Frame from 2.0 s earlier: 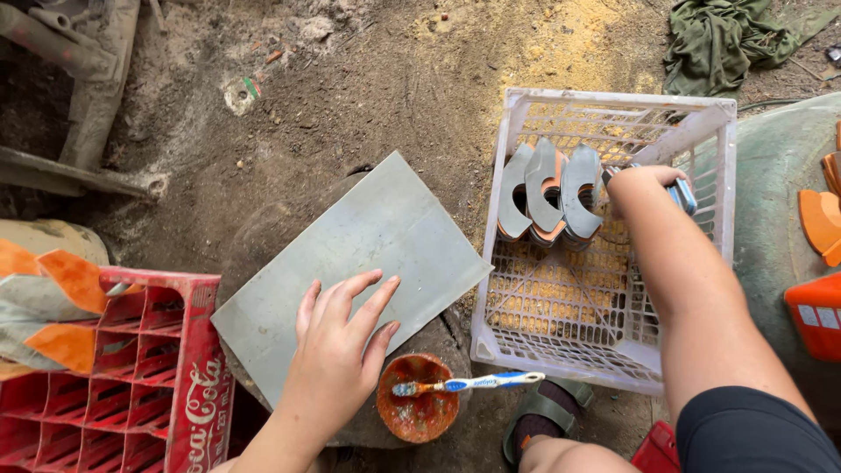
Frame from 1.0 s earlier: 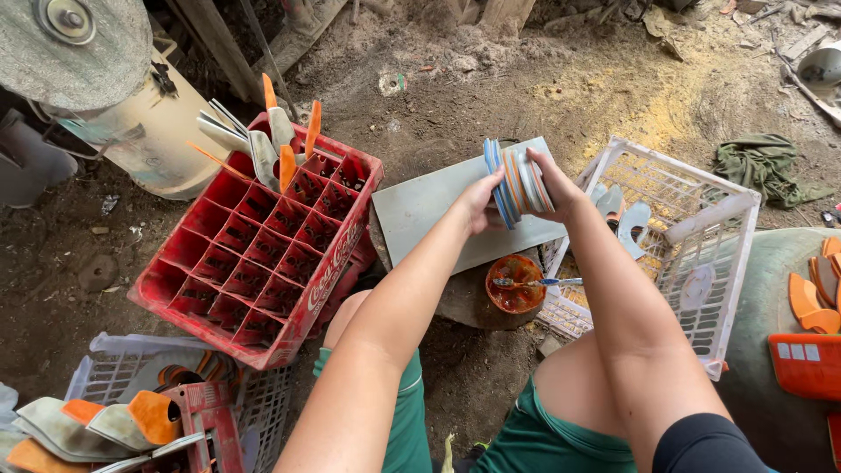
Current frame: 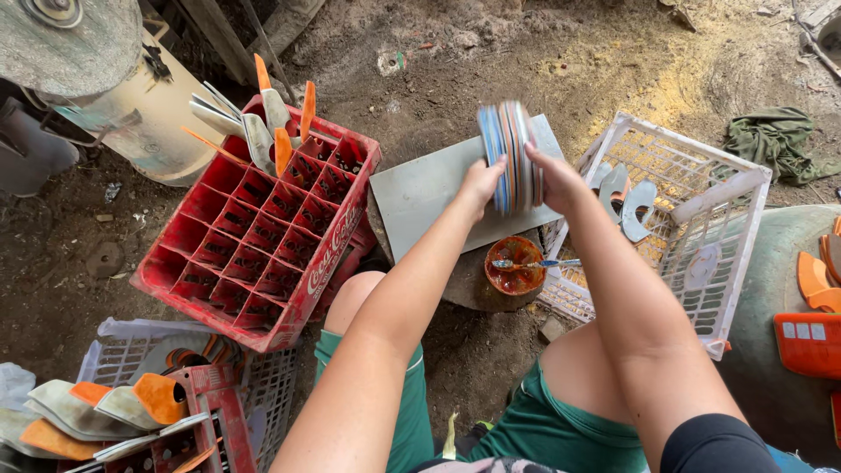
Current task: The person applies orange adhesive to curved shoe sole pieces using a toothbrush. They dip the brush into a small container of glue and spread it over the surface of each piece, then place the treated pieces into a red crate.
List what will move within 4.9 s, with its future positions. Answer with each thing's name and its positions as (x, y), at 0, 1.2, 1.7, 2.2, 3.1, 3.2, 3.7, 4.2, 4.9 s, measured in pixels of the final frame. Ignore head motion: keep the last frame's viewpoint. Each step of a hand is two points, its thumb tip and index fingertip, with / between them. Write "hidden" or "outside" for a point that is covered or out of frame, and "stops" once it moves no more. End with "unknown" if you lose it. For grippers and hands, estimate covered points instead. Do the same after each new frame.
stack of curved sole pieces: (510, 158) (493, 176) (484, 179) (485, 189) (475, 188) (476, 191) (477, 202) stops
gray curved sole piece: hidden hidden hidden hidden hidden hidden (448, 140) (429, 198) (381, 153)
orange curved sole piece: hidden hidden hidden hidden hidden hidden (412, 158) (390, 227) (393, 242)
left hand: (502, 162)/(502, 167) (482, 189)/(446, 178) (476, 198)/(457, 182) (475, 163)/(470, 157) (473, 150)/(463, 143) (470, 150)/(461, 143) (436, 156)/(428, 150) (434, 180)/(442, 193) (375, 166)/(370, 157)
right hand: (525, 151)/(516, 164) (496, 189)/(523, 184) (480, 199)/(500, 178) (493, 164)/(503, 160) (493, 182)/(511, 165) (492, 184)/(510, 167) (469, 167)/(468, 172) (432, 193)/(428, 206) (435, 213)/(462, 211)

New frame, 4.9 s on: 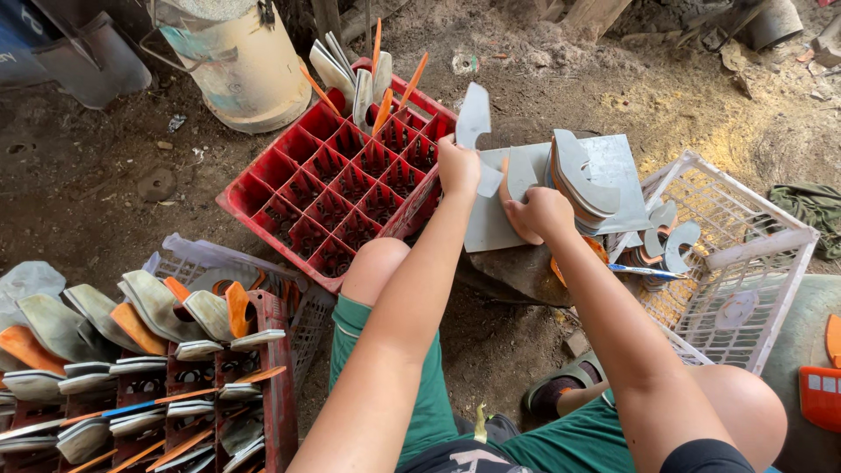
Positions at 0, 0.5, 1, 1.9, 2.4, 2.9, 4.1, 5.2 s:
gray curved sole piece: (473, 134) (541, 150) (573, 153) (656, 202) (622, 180) (622, 185) (612, 182) (618, 201)
orange curved sole piece: (509, 204) (551, 198) stops
blue and white toothbrush: (631, 269) (631, 269) (631, 269) (631, 269) (631, 269) (617, 269) (745, 261) (678, 259)
left hand: (466, 145)/(461, 136) (531, 168)/(526, 149) (562, 170)/(560, 153) (601, 245)/(613, 205) (582, 228)/(584, 196) (581, 232)/(581, 199) (566, 228)/(576, 196) (558, 236)/(571, 219)
right hand: (508, 201)/(531, 206) (558, 176)/(549, 168) (612, 167)/(596, 165) (711, 150)/(680, 173) (615, 259)/(622, 251) (599, 282)/(604, 270) (715, 277)/(710, 263) (660, 275)/(659, 255)

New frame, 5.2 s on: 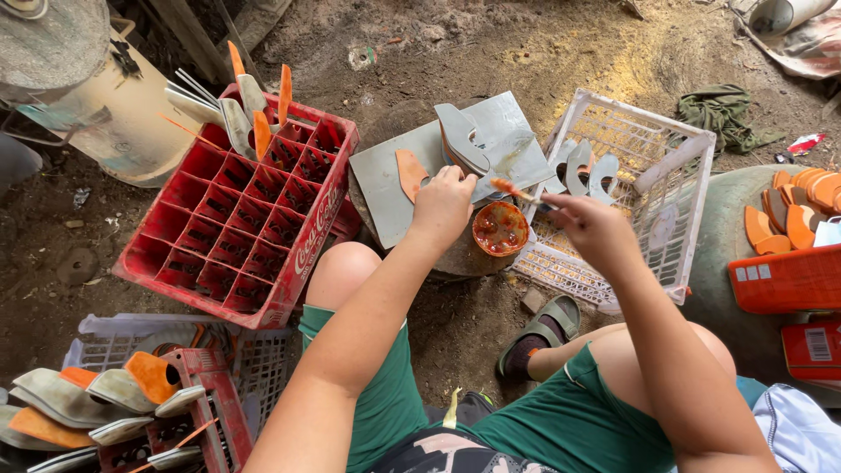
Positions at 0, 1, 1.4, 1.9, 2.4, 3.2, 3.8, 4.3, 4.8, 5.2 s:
gray curved sole piece: (510, 154) (517, 160) (513, 165) (514, 156) (496, 152) (505, 162) (484, 134) (460, 145) (486, 159) (492, 160)
blue and white toothbrush: (532, 200) (545, 173) (540, 168) (567, 155) (540, 177) (520, 193) (530, 229) (527, 213) (575, 184) (554, 165)
left hand: (467, 203)/(473, 183) (469, 199)/(480, 179) (469, 198)/(480, 181) (471, 202)/(481, 177) (471, 202)/(468, 175) (470, 205)/(475, 179) (477, 179)/(473, 160) (444, 168)/(470, 168) (449, 175)/(486, 180) (458, 179)/(489, 186)
right hand: (563, 212)/(556, 194) (563, 191)/(557, 185) (548, 192)/(543, 184) (580, 182)/(573, 170) (549, 199)/(546, 189) (551, 199)/(543, 192) (548, 229)/(542, 224) (552, 226)/(545, 219) (594, 197)/(581, 189) (552, 193)/(549, 180)

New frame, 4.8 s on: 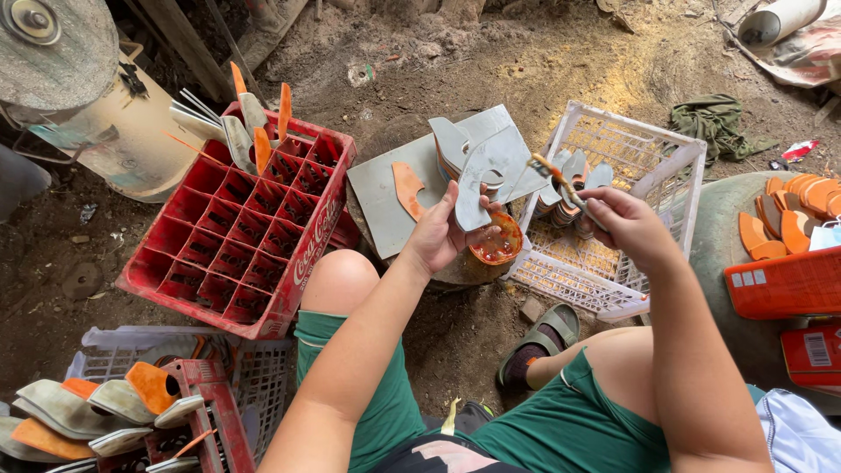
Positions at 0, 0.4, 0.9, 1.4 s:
blue and white toothbrush: (570, 191) (548, 172) (519, 180) (520, 186)
right hand: (589, 203)/(577, 196) (548, 200)/(546, 187) (537, 198)/(534, 187) (547, 197)/(542, 188)

